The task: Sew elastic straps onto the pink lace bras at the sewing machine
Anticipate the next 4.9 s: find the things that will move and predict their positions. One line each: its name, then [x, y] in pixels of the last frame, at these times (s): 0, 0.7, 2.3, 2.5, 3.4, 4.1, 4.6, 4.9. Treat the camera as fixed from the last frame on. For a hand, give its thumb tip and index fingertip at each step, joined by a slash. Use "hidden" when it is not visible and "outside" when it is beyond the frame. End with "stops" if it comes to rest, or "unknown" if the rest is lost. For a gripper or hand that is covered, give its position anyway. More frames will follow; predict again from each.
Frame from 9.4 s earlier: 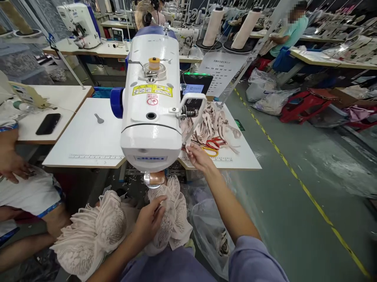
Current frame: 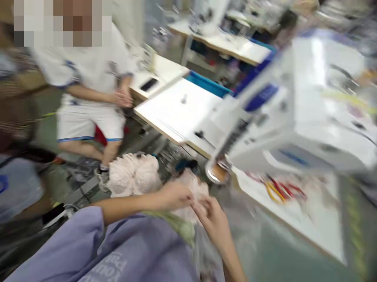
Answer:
pink lace bra: [190, 197] [212, 201] [221, 207] [225, 202] [221, 197] [227, 188] [224, 186] [221, 187]
pink elastic strap: hidden [227, 209] [222, 192] [226, 185] [225, 188] [236, 172] [233, 174] [229, 175]
right hand: [196, 207]/[199, 204] [228, 199]/[224, 199] [217, 193]/[214, 189] [233, 193]/[224, 190] [223, 197]/[220, 200] [236, 175]/[237, 184] [232, 175]/[231, 173] [235, 178]/[231, 173]

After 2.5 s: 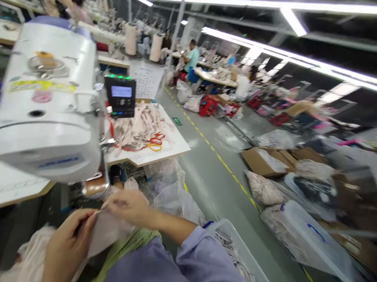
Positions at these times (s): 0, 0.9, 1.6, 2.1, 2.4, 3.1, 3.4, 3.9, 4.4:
pink lace bra: [112, 223] [108, 223] [106, 208] [106, 208] [105, 210] [115, 202] [114, 199] [118, 197] [112, 198]
pink elastic strap: [101, 208] [106, 209] [103, 186] [106, 187] [104, 190] hidden hidden hidden hidden
right hand: [110, 210]/[107, 212] [108, 220]/[109, 226] [103, 190]/[109, 196] [104, 191]/[104, 188] [109, 189]/[103, 188] [113, 182]/[112, 184] [110, 181]/[111, 181] [113, 179]/[105, 180] [112, 181]/[111, 174]

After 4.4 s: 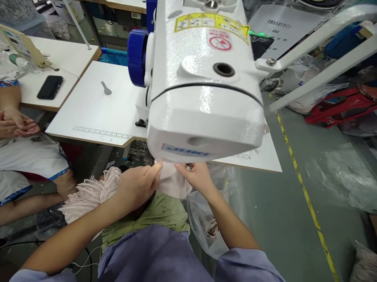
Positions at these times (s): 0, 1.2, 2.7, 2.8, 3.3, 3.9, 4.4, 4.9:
pink lace bra: [173, 181] [147, 198] [167, 191] [166, 194] [169, 196] [165, 198] [163, 193] [161, 197]
red and yellow scissors: [227, 149] [227, 149] [227, 149] [227, 149] [220, 145] [221, 212] [166, 208] [171, 215]
left hand: [157, 173]/[159, 167] [129, 184]/[129, 186] [157, 184]/[154, 192] [154, 184]/[150, 194] [155, 188]/[154, 198] [153, 186]/[157, 195] [153, 191]/[156, 198] [155, 189]/[155, 198]
right hand: [177, 164]/[177, 156] [139, 185]/[141, 183] [160, 191]/[156, 190] [172, 183]/[167, 180] [225, 146]/[227, 141] [224, 207]/[225, 192] [172, 210]/[171, 196] [177, 220]/[175, 204]

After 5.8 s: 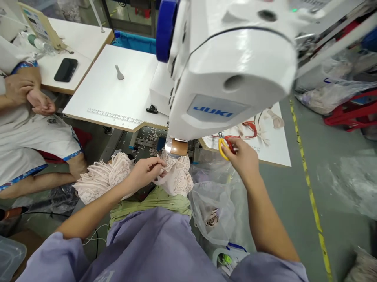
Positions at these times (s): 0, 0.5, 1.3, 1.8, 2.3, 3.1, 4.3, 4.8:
pink lace bra: [176, 177] [176, 177] [186, 161] [186, 158] [182, 157] [186, 157] [180, 174] [177, 179]
pink elastic strap: hidden [184, 177] hidden hidden hidden hidden [184, 168] [186, 189]
red and yellow scissors: [224, 146] [236, 133] stops
left hand: [161, 166]/[166, 167] [181, 180]/[175, 185] [175, 154]/[176, 149] [175, 151]/[176, 149] [172, 151]/[171, 149] [176, 155]/[176, 153] [177, 185]/[177, 168] [170, 178]/[171, 179]
right hand: [223, 148]/[227, 143] [182, 189]/[174, 173] [189, 136]/[188, 139] unknown

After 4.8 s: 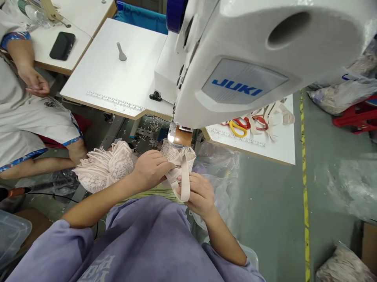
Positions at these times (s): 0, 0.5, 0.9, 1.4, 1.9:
pink lace bra: [177, 168] [164, 187] [183, 172] [175, 177] [169, 173]
pink elastic strap: [186, 179] [166, 171] [181, 174] hidden hidden
pink elastic strap: hidden hidden hidden [258, 82] [204, 161]
right hand: [179, 193]/[172, 197] [197, 177]/[191, 178] [194, 162]/[191, 165] [246, 82]/[245, 87] [201, 164]/[198, 164]

